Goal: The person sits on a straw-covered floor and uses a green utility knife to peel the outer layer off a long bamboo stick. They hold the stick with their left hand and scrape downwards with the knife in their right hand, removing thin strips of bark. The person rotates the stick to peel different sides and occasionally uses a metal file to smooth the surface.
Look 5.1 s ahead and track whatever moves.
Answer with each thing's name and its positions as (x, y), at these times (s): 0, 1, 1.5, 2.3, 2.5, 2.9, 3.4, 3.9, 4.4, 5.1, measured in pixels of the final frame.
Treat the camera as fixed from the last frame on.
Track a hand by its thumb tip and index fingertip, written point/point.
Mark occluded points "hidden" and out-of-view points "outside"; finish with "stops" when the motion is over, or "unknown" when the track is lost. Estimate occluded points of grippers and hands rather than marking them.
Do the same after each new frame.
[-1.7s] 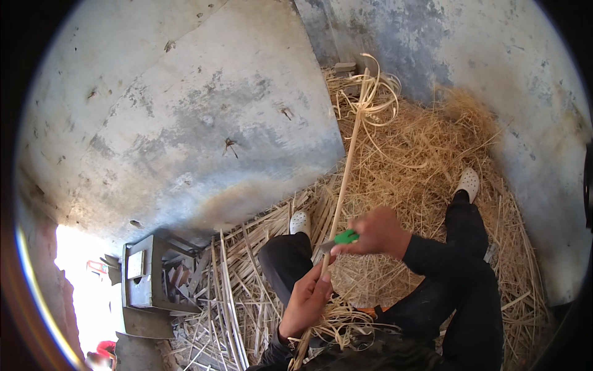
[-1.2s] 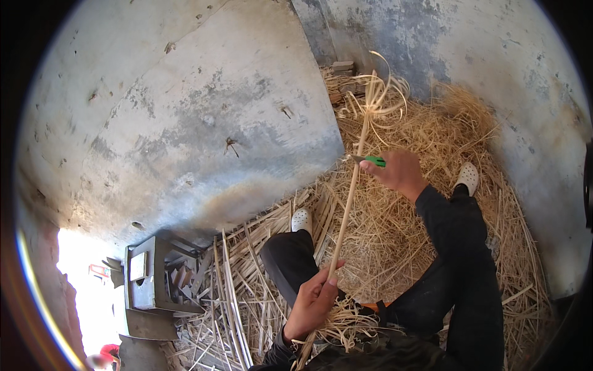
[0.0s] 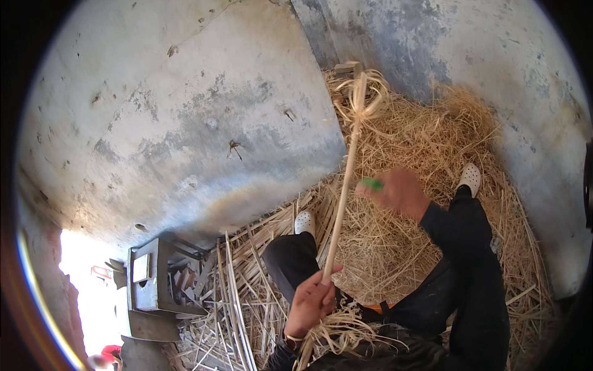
long bamboo stick: (342, 209) (361, 217) (347, 214) (358, 221) (368, 213) (335, 210) (344, 221) (344, 219) (347, 221) (336, 218)
green utility knife: (371, 184) (394, 148) (374, 175) (388, 159) (402, 138) (353, 236) (366, 196) (354, 231) (370, 190) (359, 216)
left hand: (329, 279)/(341, 267) (343, 287)/(356, 275) (332, 284)/(343, 270) (339, 292)/(349, 279) (346, 288)/(358, 275) (326, 273)/(327, 256) (336, 280)/(331, 260) (332, 283)/(327, 261) (332, 288)/(328, 265) (324, 277)/(332, 260)
right hand: (361, 196)/(390, 195) (380, 158)/(404, 168) (357, 198)/(378, 195) (374, 167)/(392, 166) (388, 139)/(410, 152) (347, 242)/(378, 230) (350, 220)/(379, 215) (344, 238)/(374, 229) (358, 202)/(385, 204) (349, 222)/(383, 220)

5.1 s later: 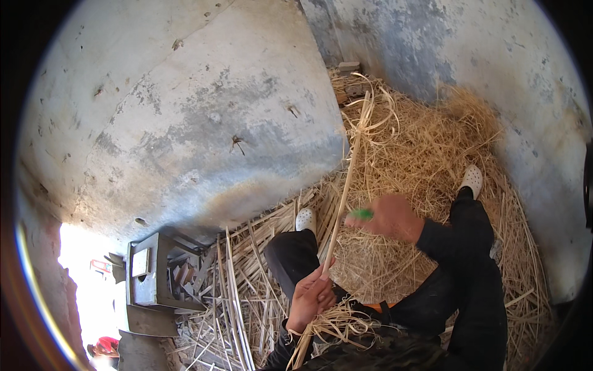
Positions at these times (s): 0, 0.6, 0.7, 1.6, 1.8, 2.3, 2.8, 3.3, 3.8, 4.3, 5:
long bamboo stick: (339, 215) (338, 216) (339, 212) (345, 221) (343, 221) (350, 232) (320, 220) (234, 135) (305, 104) (307, 126) (286, 142)
green utility knife: (361, 214) (352, 217) (351, 221) (365, 197) (362, 212) (376, 178) (409, 162) (428, 277) (428, 324) (428, 324) hidden
long metal file with handle: hidden hidden hidden hidden hidden hidden hidden (479, 318) (479, 318) (476, 316) (484, 234)
left hand: (326, 275)/(334, 258) (330, 276)/(328, 257) (329, 277)/(327, 258) (332, 288)/(332, 268) (330, 286)/(330, 267) (334, 301)/(335, 281) (314, 269)/(315, 249) (245, 144)/(258, 136) (321, 116)/(325, 115) (316, 124)/(322, 128) (288, 143)/(299, 147)
right hand: (352, 220)/(385, 219) (343, 231)/(372, 222) (342, 237)/(370, 225) (354, 212)/(382, 208) (354, 216)/(383, 212) (371, 191)/(400, 191) (410, 163)/(424, 184) (432, 315)/(434, 321) (443, 338)/(450, 341) (440, 339)/(447, 339) (450, 283)/(451, 287)

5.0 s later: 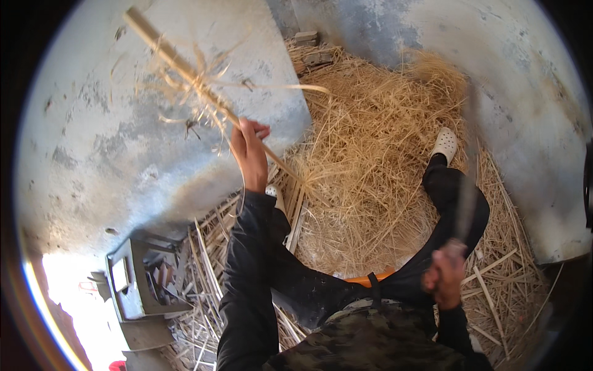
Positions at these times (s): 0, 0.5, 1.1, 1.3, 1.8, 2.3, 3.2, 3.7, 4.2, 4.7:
long bamboo stick: (236, 122) (235, 111) (262, 113) (270, 117) (273, 123) (261, 122) (251, 121) (238, 125) (260, 119) (244, 123)
long metal file with handle: (466, 199) (294, 188) (322, 197) (312, 179) (327, 207) (315, 202) (296, 194) (286, 186) (300, 180) (313, 203)
left hand: (239, 121)/(251, 124) (240, 111)/(256, 118) (244, 73)/(257, 88) (254, 77)/(260, 84) (240, 73)/(254, 88) (220, 83)/(240, 102) (234, 96)/(246, 93) (220, 105)/(237, 104) (243, 91)/(257, 91) (226, 98)/(234, 100)
right hand: (435, 253)/(437, 256) (312, 249)/(315, 245) (331, 239)/(335, 243) (326, 230)/(331, 234) (336, 246)/(340, 251) (328, 246)/(327, 243) (307, 251)/(307, 245) (309, 247)/(310, 246) (310, 245)/(308, 241) (312, 249)/(315, 250)

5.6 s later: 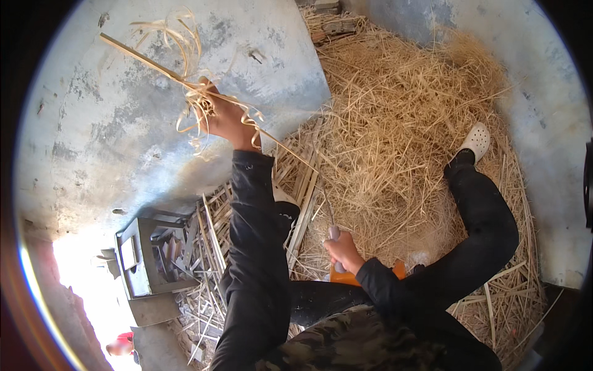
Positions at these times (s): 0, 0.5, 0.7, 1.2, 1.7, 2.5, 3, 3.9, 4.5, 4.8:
long bamboo stick: (235, 113) (236, 112) (240, 111) (246, 113) (243, 116) (238, 130) (244, 130) (228, 144) (232, 135) (234, 132)
long metal file with handle: (328, 204) (333, 212) (326, 193) (339, 197) (352, 206) (322, 212) (323, 189) (278, 172) (327, 192) (290, 177)
left hand: (212, 94)/(209, 86) (212, 89)/(206, 82) (212, 88)/(205, 82) (213, 81)/(213, 76) (211, 84)/(209, 76) (190, 108)/(211, 114) (193, 113)/(223, 126) (184, 121)/(204, 139) (195, 112)/(208, 133) (194, 110)/(211, 127)
right hand: (327, 241)/(330, 243) (337, 244)/(337, 245) (340, 244)/(340, 242) (361, 243)/(361, 243) (367, 242)/(367, 242) (330, 248)/(334, 250) (329, 244)/(333, 243) (305, 238)/(305, 239) (326, 238)/(323, 239) (320, 238)/(322, 241)

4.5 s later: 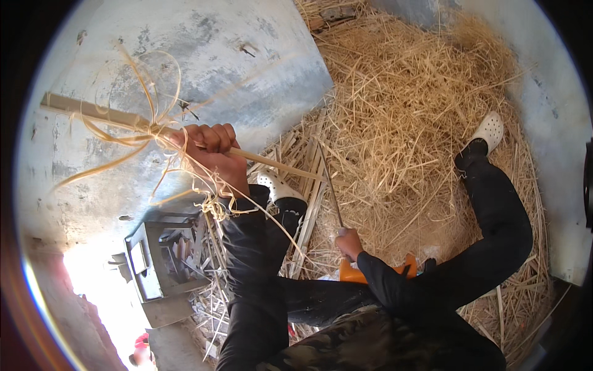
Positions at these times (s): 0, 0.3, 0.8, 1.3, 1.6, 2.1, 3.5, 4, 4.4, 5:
long metal file with handle: (332, 190) (292, 177) (340, 204) (357, 209) (346, 205) (336, 202) (344, 210) (362, 206) (354, 217) (321, 194)
left hand: (178, 129)/(195, 149) (177, 126)/(197, 142) (174, 127)/(189, 142) (159, 137)/(190, 139) (163, 142)/(190, 142) (164, 144)/(198, 146) (158, 141)/(191, 143) (159, 131)/(188, 139) (175, 133)/(209, 141) (169, 161)/(209, 155)
right hand: (333, 238)/(330, 239) (327, 239)/(328, 242) (356, 240)/(358, 239) (371, 241)/(371, 243) (357, 240)/(357, 242) (334, 235)/(335, 237) (345, 236)/(344, 232) (366, 241)/(368, 239) (351, 239)/(349, 234) (320, 232)/(321, 231)

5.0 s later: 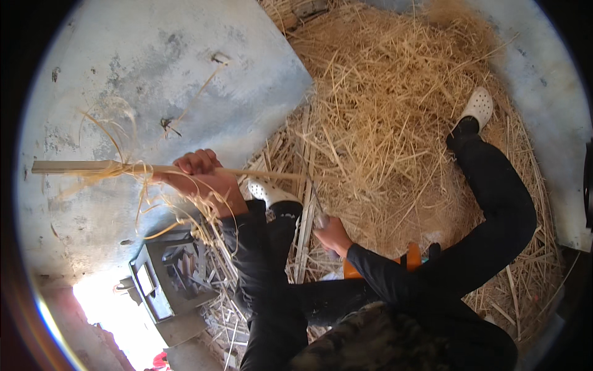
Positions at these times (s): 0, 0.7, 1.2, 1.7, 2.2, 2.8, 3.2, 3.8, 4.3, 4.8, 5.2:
long bamboo stick: (204, 171) (199, 172) (199, 170) (204, 171) (206, 161) (118, 64) (148, 230) (213, 160) (217, 144) (220, 139) (205, 164)
long metal file with handle: (313, 193) (303, 200) (341, 211) (364, 204) (367, 202) (389, 197) (393, 208) (334, 212) (345, 213) (354, 214) (343, 182)
left hand: (152, 183)/(190, 171) (152, 176)/(191, 166) (147, 182)/(181, 172) (151, 173)/(177, 171) (220, 170)/(244, 168) (113, 127)/(123, 139) (203, 203)/(197, 204) (294, 175)/(292, 174) (297, 168)/(295, 168) (300, 163)/(298, 164) (286, 173)/(286, 173)
right hand: (317, 232)/(318, 231) (319, 227)/(319, 225) (344, 230)/(345, 225) (373, 230)/(374, 227) (386, 226)/(387, 228) (398, 229)/(402, 230) (393, 234)/(396, 235) (349, 251)/(353, 251) (353, 237)/(354, 237) (357, 236)/(360, 237) (345, 240)/(349, 240)

